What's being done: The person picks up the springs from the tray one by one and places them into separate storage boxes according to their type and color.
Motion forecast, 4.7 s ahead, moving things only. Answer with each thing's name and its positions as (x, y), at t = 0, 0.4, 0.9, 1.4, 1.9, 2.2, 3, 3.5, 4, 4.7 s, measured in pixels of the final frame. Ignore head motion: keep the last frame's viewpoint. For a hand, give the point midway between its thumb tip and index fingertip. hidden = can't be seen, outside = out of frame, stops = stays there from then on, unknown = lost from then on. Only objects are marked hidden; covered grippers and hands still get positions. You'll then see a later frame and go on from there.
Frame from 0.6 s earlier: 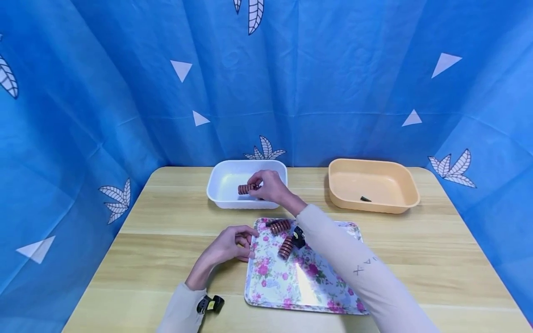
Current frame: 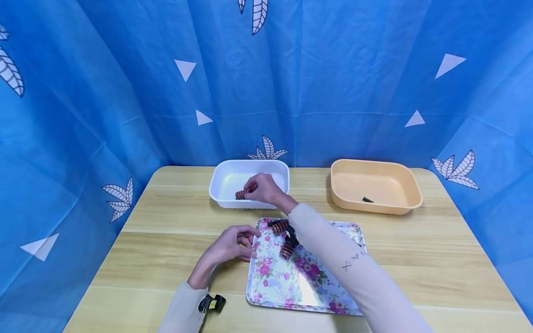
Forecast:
right hand: (241, 194) (239, 195) (240, 193) (245, 189) (254, 195) (259, 200) (279, 213) (295, 217) (312, 227) (333, 237)

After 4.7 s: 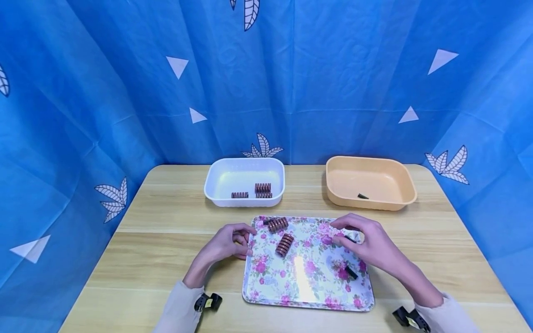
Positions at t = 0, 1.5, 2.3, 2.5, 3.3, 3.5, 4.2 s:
small dark green spring: (351, 238) (349, 238) (347, 239) (347, 239) (350, 232) (350, 228) (353, 218)
right hand: (328, 234) (345, 240) (340, 242) (341, 241) (345, 235) (346, 231) (349, 220)

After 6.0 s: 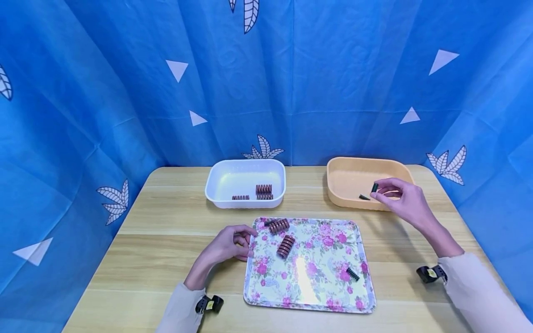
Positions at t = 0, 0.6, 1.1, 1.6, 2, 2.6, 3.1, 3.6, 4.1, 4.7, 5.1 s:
right hand: (372, 190) (373, 183) (368, 183) (366, 189) (369, 184) (376, 185) (376, 193) (372, 202) (358, 213) (342, 223) (334, 224)

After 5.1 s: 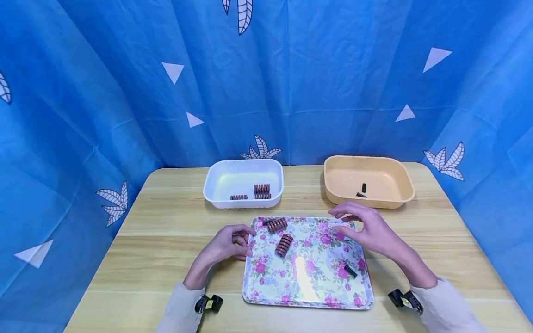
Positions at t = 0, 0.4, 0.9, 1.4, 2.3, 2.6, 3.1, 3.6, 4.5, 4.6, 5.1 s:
copper-brown coil spring: (284, 245) (284, 245) (284, 245) (284, 245) (284, 245) (284, 246) (283, 246) (285, 245) (292, 237) (293, 235) (294, 226)
right hand: (329, 222) (321, 221) (308, 224) (295, 229) (281, 245) (278, 249) (277, 249) (277, 250) (285, 240) (285, 239) (288, 228)

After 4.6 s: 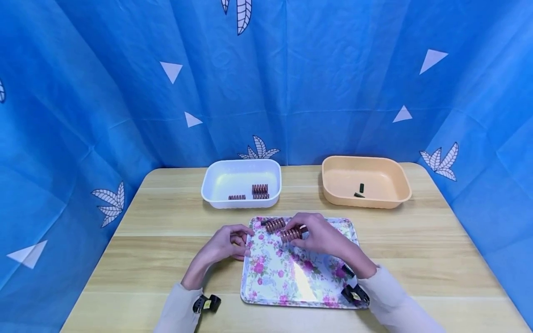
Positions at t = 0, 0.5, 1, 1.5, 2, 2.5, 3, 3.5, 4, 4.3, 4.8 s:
copper-brown coil spring: (291, 235) (293, 225) (292, 214) (290, 203) (284, 193) (280, 186) (275, 180) (269, 176) (261, 176) (256, 174) (248, 176)
right hand: (284, 238) (287, 228) (286, 216) (284, 205) (278, 195) (275, 187) (271, 181) (264, 178) (256, 176) (251, 176) (242, 178)

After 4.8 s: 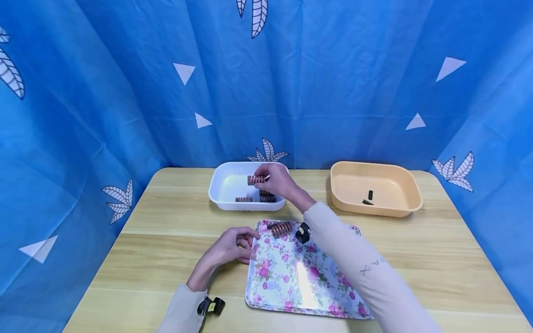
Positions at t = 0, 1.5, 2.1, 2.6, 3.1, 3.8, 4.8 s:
copper-brown coil spring: (257, 179) (246, 190) (243, 195) stops
right hand: (251, 181) (241, 190) (239, 193) (239, 192) (242, 189) (247, 192) (260, 204)

